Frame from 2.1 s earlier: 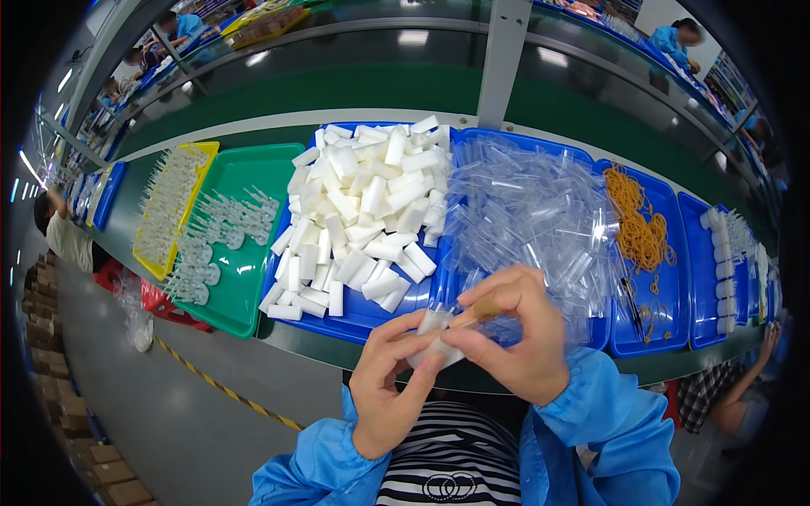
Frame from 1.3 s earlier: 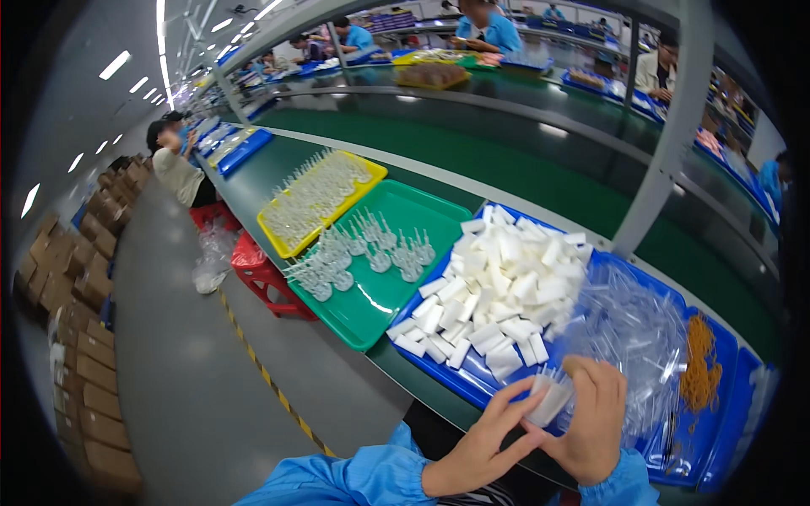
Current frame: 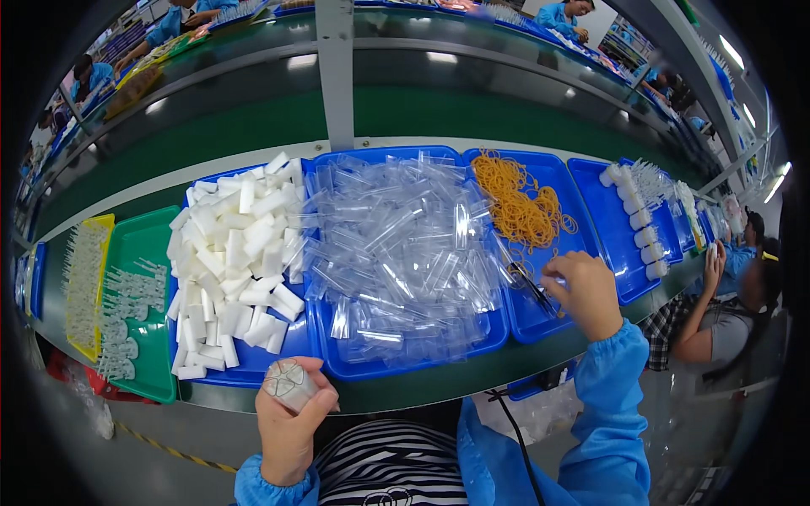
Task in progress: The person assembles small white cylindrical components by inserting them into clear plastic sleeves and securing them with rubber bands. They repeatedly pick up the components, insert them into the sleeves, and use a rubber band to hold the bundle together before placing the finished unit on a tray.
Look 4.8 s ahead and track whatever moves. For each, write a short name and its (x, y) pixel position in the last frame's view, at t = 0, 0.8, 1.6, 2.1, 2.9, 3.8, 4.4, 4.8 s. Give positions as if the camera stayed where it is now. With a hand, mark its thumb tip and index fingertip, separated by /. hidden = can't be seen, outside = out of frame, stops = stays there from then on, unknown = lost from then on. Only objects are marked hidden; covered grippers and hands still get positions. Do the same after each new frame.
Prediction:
white cylindrical bundle with clear sleeves: (290, 385) (337, 391) (351, 403) (342, 401) (353, 406) (350, 405) (340, 407) (322, 395)
black tweezers: (533, 290) (559, 260) (394, 361) (406, 368) (405, 378) (402, 379) (580, 268) (575, 271)
left hand: (331, 395)/(308, 359) (375, 401)/(351, 378) (377, 409)/(351, 384) (370, 408)/(347, 382) (385, 429)/(377, 401) (385, 426)/(373, 394) (364, 426)/(355, 391) (364, 412)/(349, 394)
right hand: (546, 283)/(552, 270) (566, 256)/(560, 254) (379, 375)/(386, 353) (379, 384)/(387, 367) (380, 398)/(380, 376) (373, 398)/(375, 381) (576, 260)/(584, 261) (535, 266)/(540, 257)

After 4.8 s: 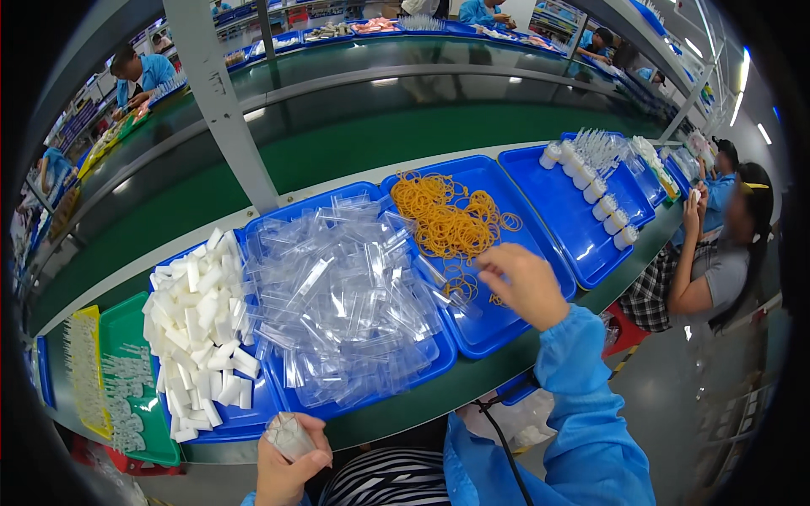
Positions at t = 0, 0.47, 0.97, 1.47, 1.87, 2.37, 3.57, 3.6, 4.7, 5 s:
white cylindrical bundle with clear sleeves: (290, 438) (289, 441) (276, 432) (325, 443) (249, 429) (333, 455) (324, 440) (327, 442) (325, 429) (319, 435)
orange rubber band: hidden hidden (304, 419) (301, 432) (298, 442) (349, 432) (323, 437) (326, 439) (324, 427) (317, 431)
left hand: (327, 449)/(317, 434) (332, 446)/(316, 441) (327, 422)/(303, 419) (364, 451)/(350, 434) (275, 433)/(268, 416) (376, 459)/(328, 419) (348, 474)/(291, 416) (349, 474)/(293, 418) (353, 475)/(289, 407) (345, 468)/(285, 412)
right hand: (485, 276)/(489, 266) (472, 262)/(481, 261) (327, 423)/(325, 407) (328, 482)/(265, 413) (377, 476)/(365, 460) (334, 451)/(295, 330) (357, 460)/(308, 405) (358, 461)/(309, 408) (362, 451)/(314, 393) (353, 452)/(305, 394)

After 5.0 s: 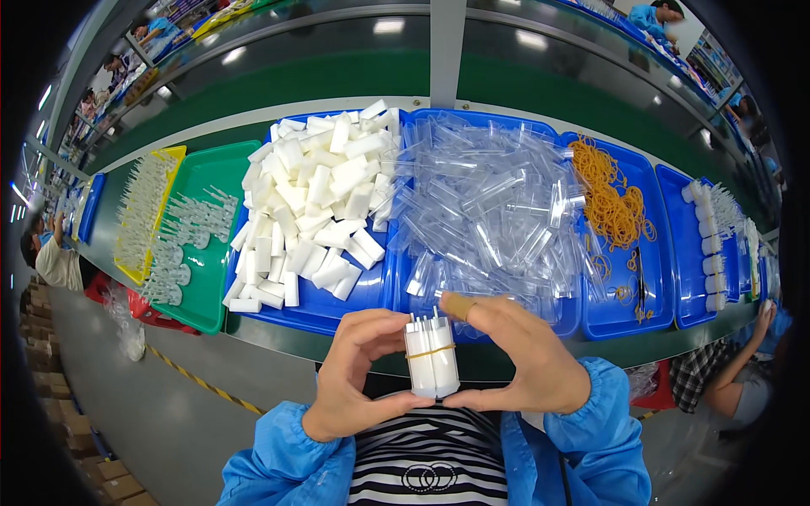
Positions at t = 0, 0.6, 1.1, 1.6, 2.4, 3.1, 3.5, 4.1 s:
white cylindrical bundle with clear sleeves: (432, 358) (429, 359) (435, 361) (441, 360) (444, 367) (439, 360) (438, 355) (523, 346)
orange rubber band: (432, 353) (430, 361) (435, 361) (441, 360) (444, 365) (439, 359) (437, 373) (509, 364)
left hand: (432, 403)/(403, 320) (431, 392)/(410, 311) (429, 377)/(426, 323) (425, 369)/(428, 325) (432, 377)/(432, 335) (426, 362)/(451, 334) (437, 383)/(426, 315) (442, 397)/(424, 317)
right hand: (455, 388)/(451, 308) (454, 388)/(446, 327) (441, 401)/(440, 331) (445, 399)/(444, 329) (440, 399)/(447, 330) (444, 398)/(444, 323) (449, 403)/(456, 314) (525, 375)/(542, 303)

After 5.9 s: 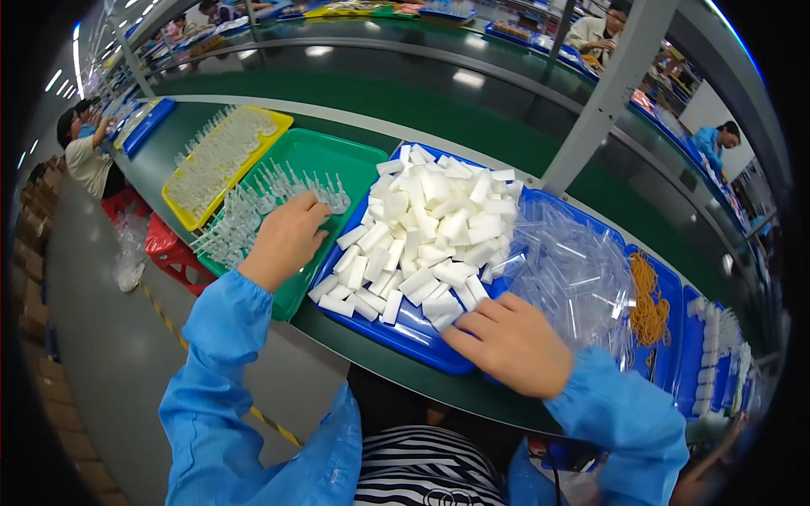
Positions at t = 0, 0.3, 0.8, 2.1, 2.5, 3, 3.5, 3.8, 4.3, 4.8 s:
clear plastic pronged base: hidden (312, 219) (338, 307) (398, 365) (409, 373) (404, 357) (413, 369) (408, 372) (397, 370) (383, 345)
white foam piece: (447, 321) (444, 313) (437, 329) (409, 355) (427, 366) (421, 317) (423, 362) (425, 361) (413, 352) (392, 327)
white foam piece: hidden hidden hidden (444, 289) (413, 352) (409, 322) (418, 365) (414, 363) (400, 350) (382, 327)
left hand: (319, 226)/(327, 216) (307, 237)/(313, 226) (338, 309)/(346, 294) (388, 389)/(399, 376) (396, 394)/(410, 380) (401, 373)/(379, 350) (404, 387)/(402, 373) (398, 384)/(388, 369) (391, 380)/(376, 362) (386, 365)/(385, 351)
right hand: (482, 352)/(462, 336) (460, 334)/(448, 322) (453, 330)/(450, 302) (447, 299)/(441, 271) (432, 344)/(415, 324) (418, 368)/(417, 339) (433, 365)/(433, 346) (429, 367)/(429, 333) (410, 387)/(423, 326) (436, 337)/(432, 327)

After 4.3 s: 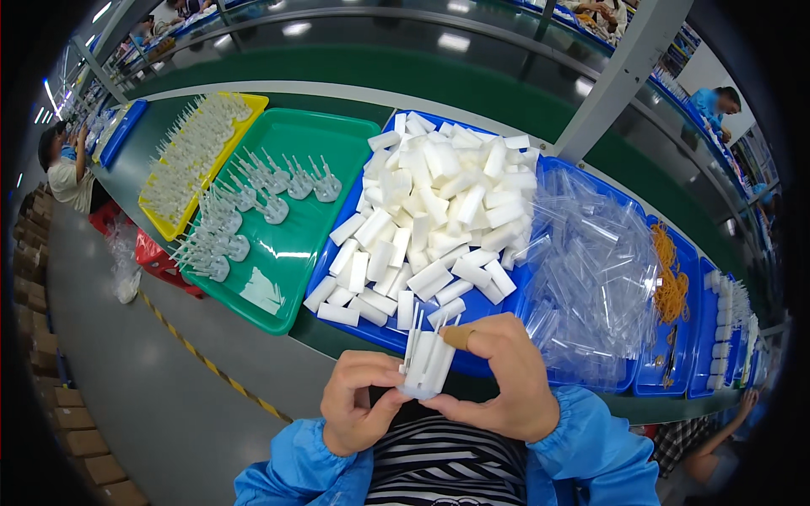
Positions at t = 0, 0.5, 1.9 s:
clear plastic pronged base: (419, 382) (399, 349) (421, 370)
white foam piece: (438, 364) (409, 331) (437, 349)
white foam piece: (421, 359) (396, 329) (428, 342)
white foam piece: hidden (437, 327) (419, 346)
left hand: (412, 391)/(395, 375) (404, 370)/(403, 359) (408, 402)/(424, 388)
right hand: (435, 400)/(448, 334) (458, 333)/(453, 323) (467, 336)/(458, 316)

